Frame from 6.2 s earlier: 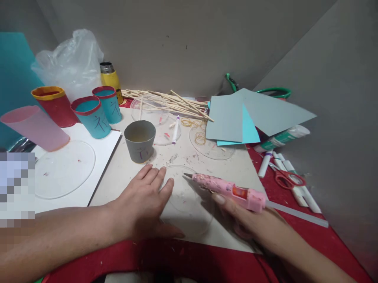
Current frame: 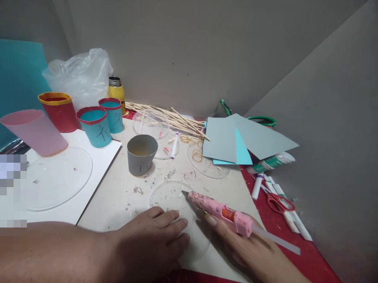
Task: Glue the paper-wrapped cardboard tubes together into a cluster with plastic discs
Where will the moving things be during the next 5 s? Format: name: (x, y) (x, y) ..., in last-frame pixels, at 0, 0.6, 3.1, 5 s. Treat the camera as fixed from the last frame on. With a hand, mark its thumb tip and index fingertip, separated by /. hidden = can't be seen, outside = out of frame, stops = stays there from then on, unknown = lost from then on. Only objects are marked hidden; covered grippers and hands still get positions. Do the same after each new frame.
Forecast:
pink hot glue gun: (223, 214) hidden (219, 202) (217, 206)
grey paper-wrapped tube with yellow base: (142, 155) (142, 155) (156, 170) (161, 171)
left hand: (182, 261)/(186, 238) (183, 260)/(187, 236) (171, 140)/(171, 155) (173, 137)/(173, 156)

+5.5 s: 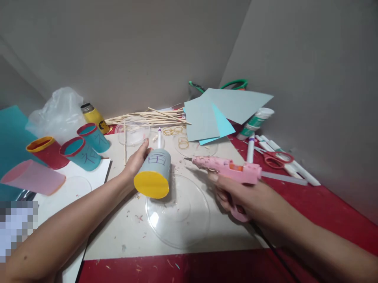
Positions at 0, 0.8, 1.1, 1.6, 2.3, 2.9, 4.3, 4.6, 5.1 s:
pink hot glue gun: (232, 171) (231, 170) (229, 170) (231, 171) (222, 184) (207, 199) stops
grey paper-wrapped tube with yellow base: (154, 173) (179, 165) (181, 167) (183, 166) (178, 170) (138, 187) (155, 186) (156, 189) (160, 190)
left hand: (150, 137)/(153, 154) (165, 134)/(154, 152) (166, 135)/(155, 155) (166, 138)/(157, 155) (170, 149)/(159, 159) (167, 153)/(161, 164) (155, 158)/(161, 161) (151, 184)/(155, 184) (158, 189)/(159, 187)
right hand: (204, 175)/(220, 203) (209, 166)/(205, 173) (208, 167)/(199, 163) (206, 169)/(210, 183) (220, 196)/(228, 193) (177, 201)/(155, 176) (196, 184)/(185, 164) (189, 192)/(180, 173) (181, 195)/(177, 172)

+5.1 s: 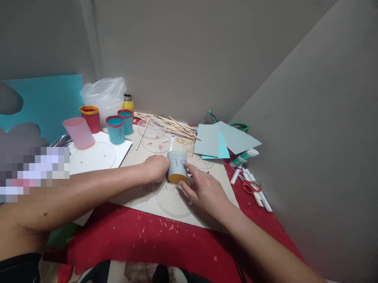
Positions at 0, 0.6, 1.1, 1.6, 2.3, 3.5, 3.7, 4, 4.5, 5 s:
pink hot glue gun: (205, 183) (205, 183) (206, 193) (220, 192) (225, 194) stops
grey paper-wrapped tube with yellow base: (177, 167) (180, 171) (180, 171) (183, 169) (179, 170) (166, 194) (172, 199) (175, 202) (192, 200) (200, 185)
clear plastic disc: (176, 195) (176, 195) (176, 195) (176, 195) (173, 198) (165, 233) (165, 235) (164, 236) (169, 229) (172, 214)
left hand: (165, 174)/(165, 172) (166, 179)/(162, 172) (156, 177)/(158, 172) (183, 162)/(170, 140) (152, 179)/(153, 181) (148, 204)/(149, 208) (148, 206)/(153, 209) (151, 206)/(145, 212) (163, 196)/(155, 203) (160, 191)/(157, 191)
right hand: (182, 181)/(183, 166) (189, 183)/(188, 186) (204, 196)/(202, 187) (221, 198)/(222, 195) (196, 189)/(194, 194) (188, 213)/(186, 216) (190, 217)/(186, 219) (190, 219)/(188, 222) (199, 198)/(202, 173) (197, 181)/(209, 157)

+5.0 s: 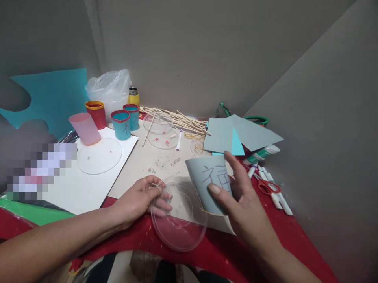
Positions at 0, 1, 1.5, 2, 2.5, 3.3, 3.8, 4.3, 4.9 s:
grey paper-wrapped tube with yellow base: (210, 185) (178, 178) (175, 177) (172, 165) (169, 162) (163, 158) (175, 148) (178, 151) (179, 155)
clear plastic disc: (179, 213) (173, 217) (175, 218) (177, 212) (167, 213) (166, 208) (175, 186) (175, 187) (175, 190)
left hand: (166, 189)/(164, 189) (175, 198)/(180, 185) (171, 198)/(177, 181) (168, 184)/(170, 178) (163, 181)/(162, 176) (156, 176)/(158, 175) (155, 171)/(156, 165) (160, 176)/(157, 166) (159, 184)/(159, 161)
right hand: (207, 180)/(221, 153) (172, 183)/(185, 149) (169, 185)/(183, 149) (177, 186)/(194, 149) (178, 185)/(173, 162) (181, 180)/(177, 161) (191, 167)/(181, 161) (183, 170)/(185, 162) (196, 185)/(197, 176)

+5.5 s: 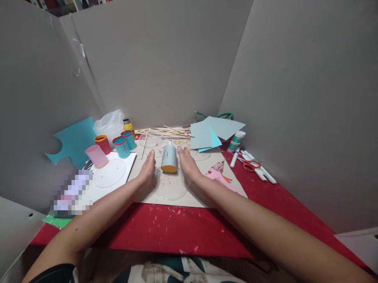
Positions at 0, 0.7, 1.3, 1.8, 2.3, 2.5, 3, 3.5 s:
grey paper-wrapped tube with yellow base: (169, 159) (168, 159) (168, 157) (166, 160) (166, 160) (166, 160) (166, 164) (166, 168)
clear plastic disc: (171, 183) (171, 183) (171, 183) (171, 183) (171, 183) (171, 183) (168, 190) (167, 196)
left hand: (153, 150)/(153, 150) (159, 148)/(163, 148) (165, 152)/(162, 149) unknown
right hand: (174, 151)/(177, 147) (168, 151)/(171, 148) (166, 153)/(171, 148) (171, 154)/(174, 149) (180, 175)/(180, 163) (181, 177)/(180, 165) (180, 184)/(182, 178) (180, 187)/(183, 180)

